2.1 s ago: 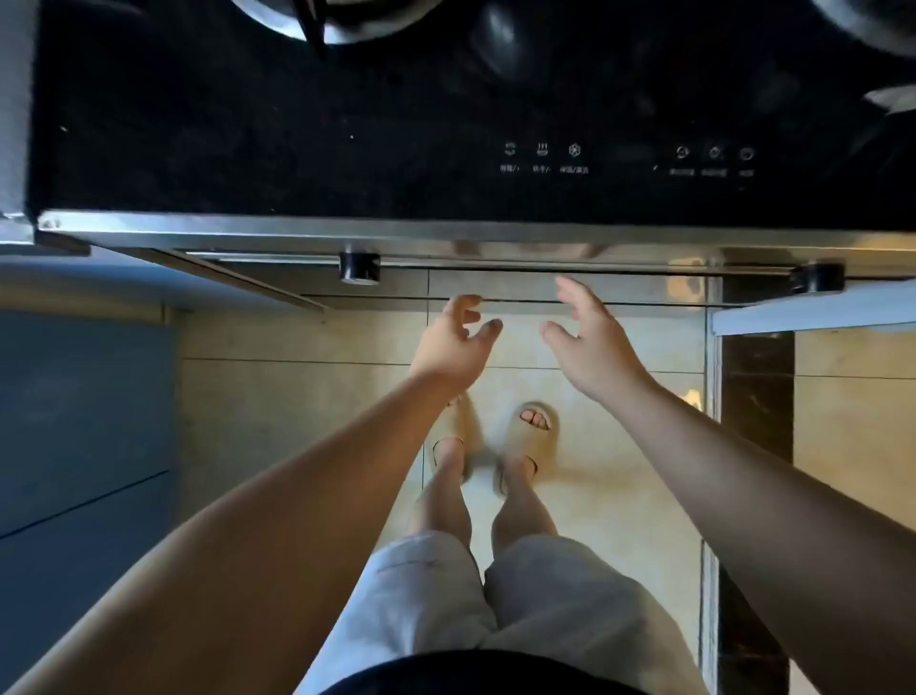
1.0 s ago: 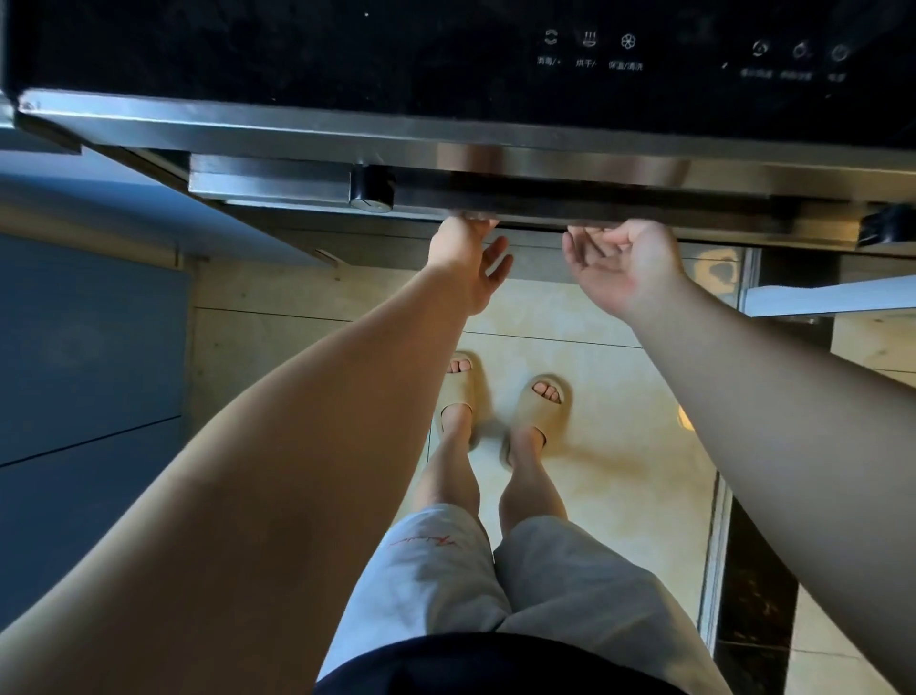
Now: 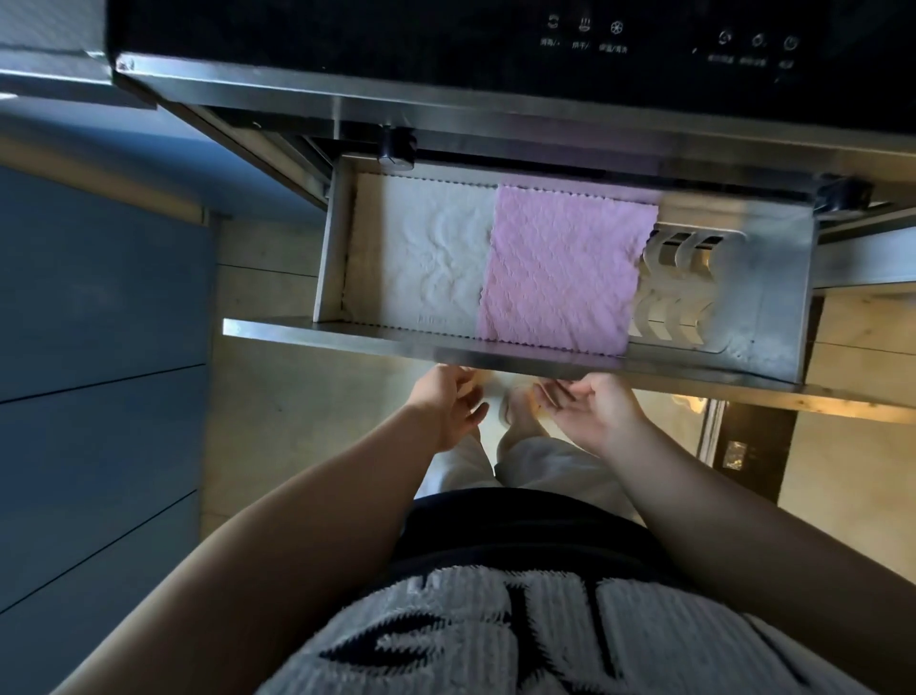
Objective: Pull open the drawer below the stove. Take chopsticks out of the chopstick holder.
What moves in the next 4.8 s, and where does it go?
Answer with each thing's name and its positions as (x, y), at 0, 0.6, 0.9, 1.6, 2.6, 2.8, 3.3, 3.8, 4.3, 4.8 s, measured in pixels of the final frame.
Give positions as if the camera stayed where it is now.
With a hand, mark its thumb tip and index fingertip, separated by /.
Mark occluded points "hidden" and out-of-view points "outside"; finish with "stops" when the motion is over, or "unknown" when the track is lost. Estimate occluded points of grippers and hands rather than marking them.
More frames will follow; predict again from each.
stainless steel drawer: (565, 287) (533, 284) stops
left hand: (471, 380)/(474, 373) (482, 375)/(494, 384) (455, 356)/(426, 325) outside outside outside outside outside outside outside
right hand: (565, 396)/(555, 371) (558, 349)/(538, 355) (497, 341)/(480, 293) (63, 671)/outside outside outside outside outside outside outside

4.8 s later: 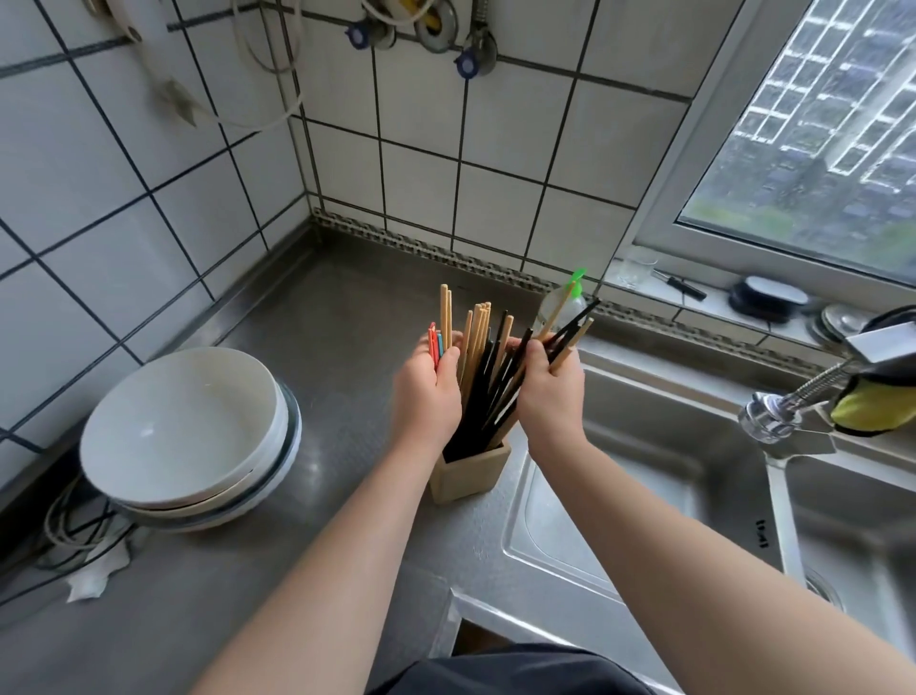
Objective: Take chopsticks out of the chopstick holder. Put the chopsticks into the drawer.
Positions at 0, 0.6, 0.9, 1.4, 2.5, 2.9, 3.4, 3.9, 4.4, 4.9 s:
bunch of red, blue and wooden chopsticks: (441, 365) (447, 305) (479, 261) (860, 391) hidden hidden hidden outside outside outside
bunch of black and wooden chopsticks: (537, 365) (606, 318) (716, 278) outside hidden hidden hidden hidden outside outside
left hand: (450, 343)/(461, 342) (454, 278)/(472, 268) (490, 227)/(509, 218) (893, 371)/outside unknown
right hand: (537, 342)/(523, 341) (622, 279)/(609, 272) (745, 232)/(734, 217) outside unknown

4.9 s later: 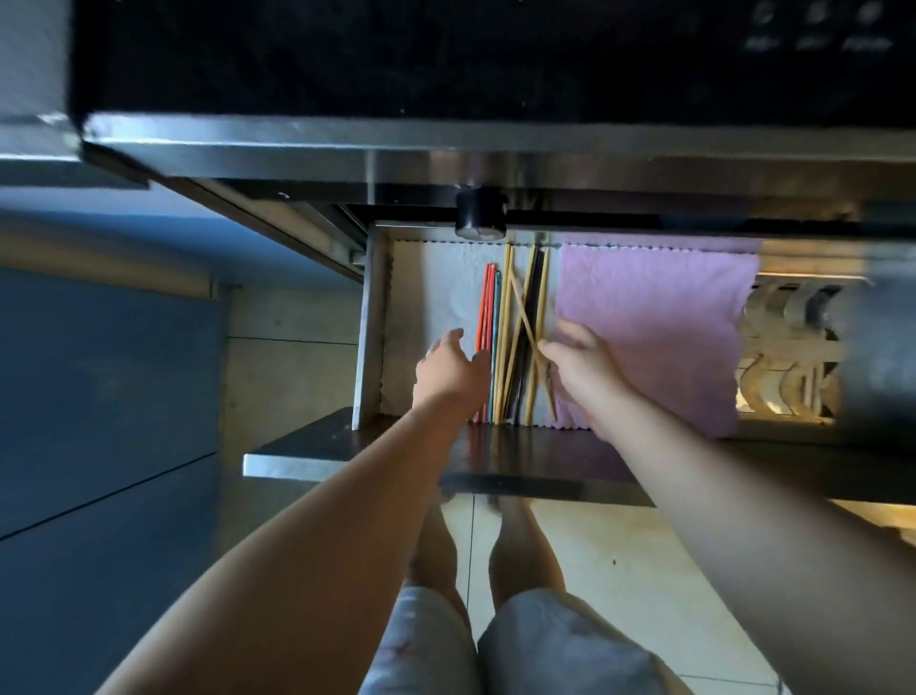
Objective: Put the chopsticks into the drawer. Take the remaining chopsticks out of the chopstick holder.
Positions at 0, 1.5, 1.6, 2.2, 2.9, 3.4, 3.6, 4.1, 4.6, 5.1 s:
left hand: (482, 347)/(459, 324) outside outside unknown
right hand: (542, 338)/(557, 316) outside unknown

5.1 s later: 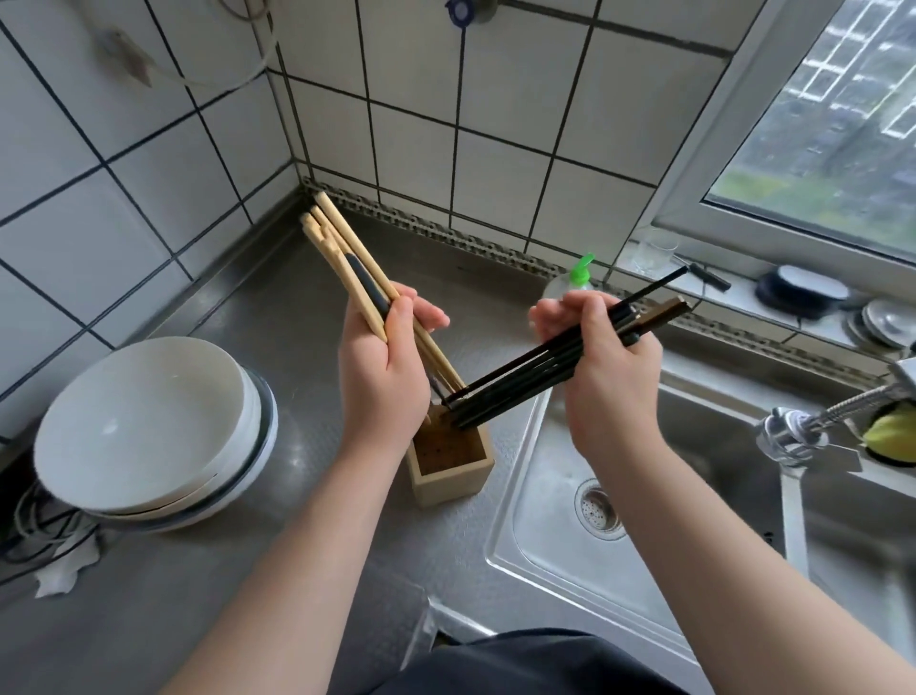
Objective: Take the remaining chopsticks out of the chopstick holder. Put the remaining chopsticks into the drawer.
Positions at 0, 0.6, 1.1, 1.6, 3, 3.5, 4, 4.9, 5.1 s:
bunch of mostly light wooden chopsticks: (384, 308) (601, 333) outside hidden outside outside outside stops
bunch of black and dark green chopsticks: (565, 355) outside hidden hidden hidden outside outside stops
left hand: (402, 297)/(415, 291) (627, 332)/(629, 332) outside unknown
right hand: (583, 299)/(565, 298) outside unknown

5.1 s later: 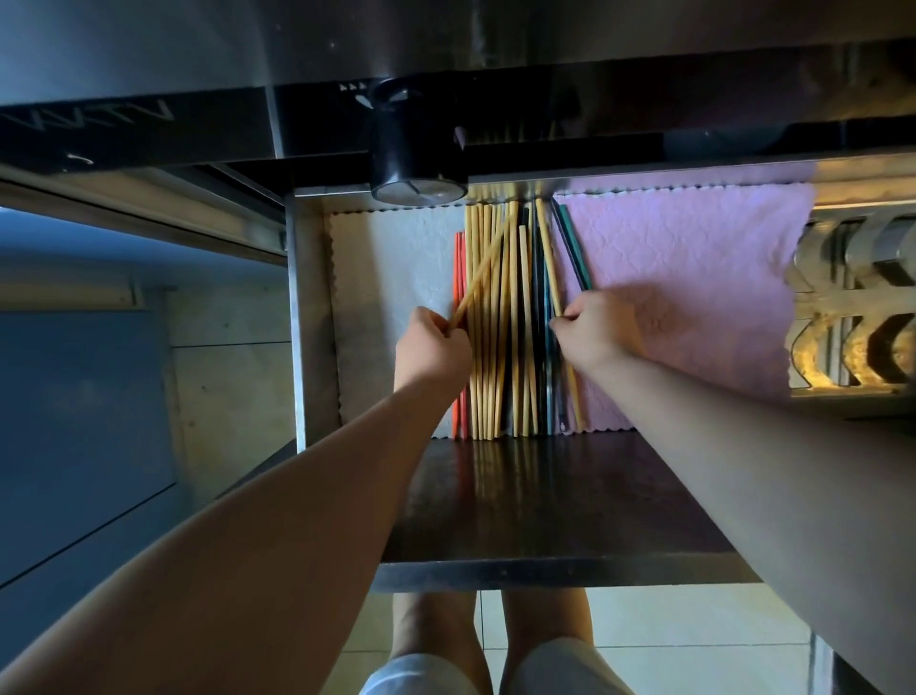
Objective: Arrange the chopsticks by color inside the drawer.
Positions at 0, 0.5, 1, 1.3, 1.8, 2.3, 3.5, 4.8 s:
bunch of mostly light wooden chopsticks: (487, 322) (487, 322) (487, 322) (471, 318) (471, 322) (471, 321) (432, 333) (460, 330)
small bunch of light wooden chopsticks: (560, 315) (576, 326) (554, 315) (554, 312) (552, 303) (562, 310) (517, 315) (565, 321)
left hand: (448, 333)/(452, 327) (470, 330)/(471, 333) (449, 325)/(460, 331) (478, 323)/(472, 324) (481, 322)/(476, 329) (483, 324)/(485, 325) (440, 319)/(452, 335) (493, 323)/(488, 335)
right hand: (554, 315)/(562, 325) (567, 320)/(564, 333) (526, 315)/(535, 318) (530, 319)/(542, 313) (537, 300)/(542, 324) (540, 300)/(538, 322) (495, 318)/(510, 316) (543, 303)/(552, 316)

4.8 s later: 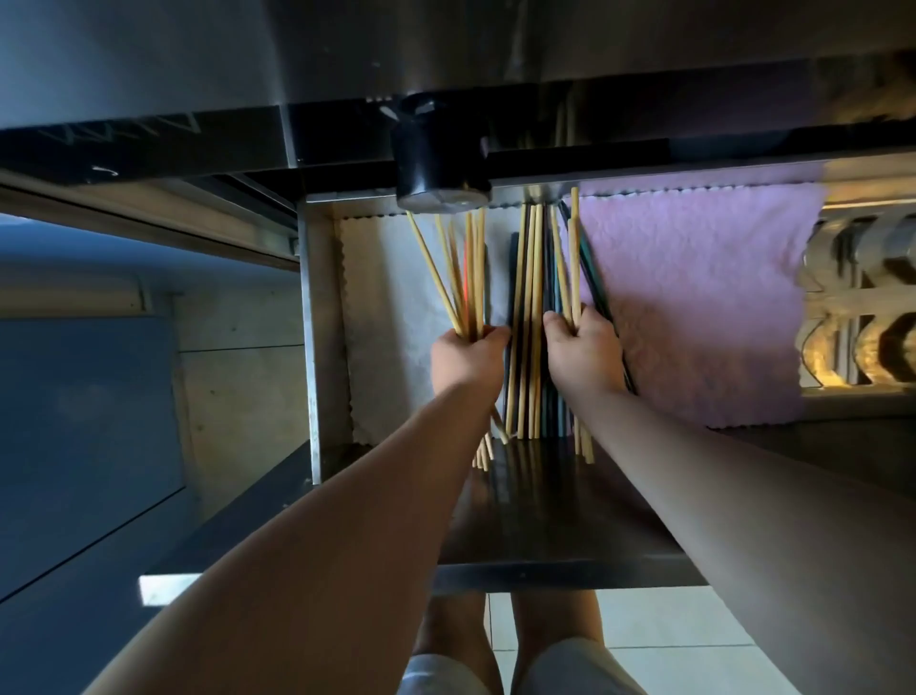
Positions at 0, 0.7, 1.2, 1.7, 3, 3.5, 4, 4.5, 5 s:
bunch of mostly light wooden chopsticks: (471, 332) (506, 331) (467, 333) (452, 334) (530, 332) (473, 332) (453, 337) (445, 339) (449, 332)
small bunch of light wooden chopsticks: (575, 322) (592, 328) (560, 327) (530, 324) (623, 321) (567, 326) (546, 320) (579, 319) (643, 325)
left hand: (503, 325)/(499, 338) (535, 331)/(526, 336) (478, 330)/(485, 337) (461, 332)/(471, 340) (545, 336)/(546, 335) (486, 332)/(492, 345) (469, 339)/(474, 338) (459, 331)/(464, 340) (461, 318)/(469, 339)
right hand: (553, 305)/(561, 317) (571, 312)/(568, 328) (534, 324)/(538, 327) (536, 329)/(538, 325) (598, 301)/(598, 333) (546, 323)/(552, 336) (527, 323)/(547, 323) (556, 301)/(550, 329) (616, 296)/(605, 328)

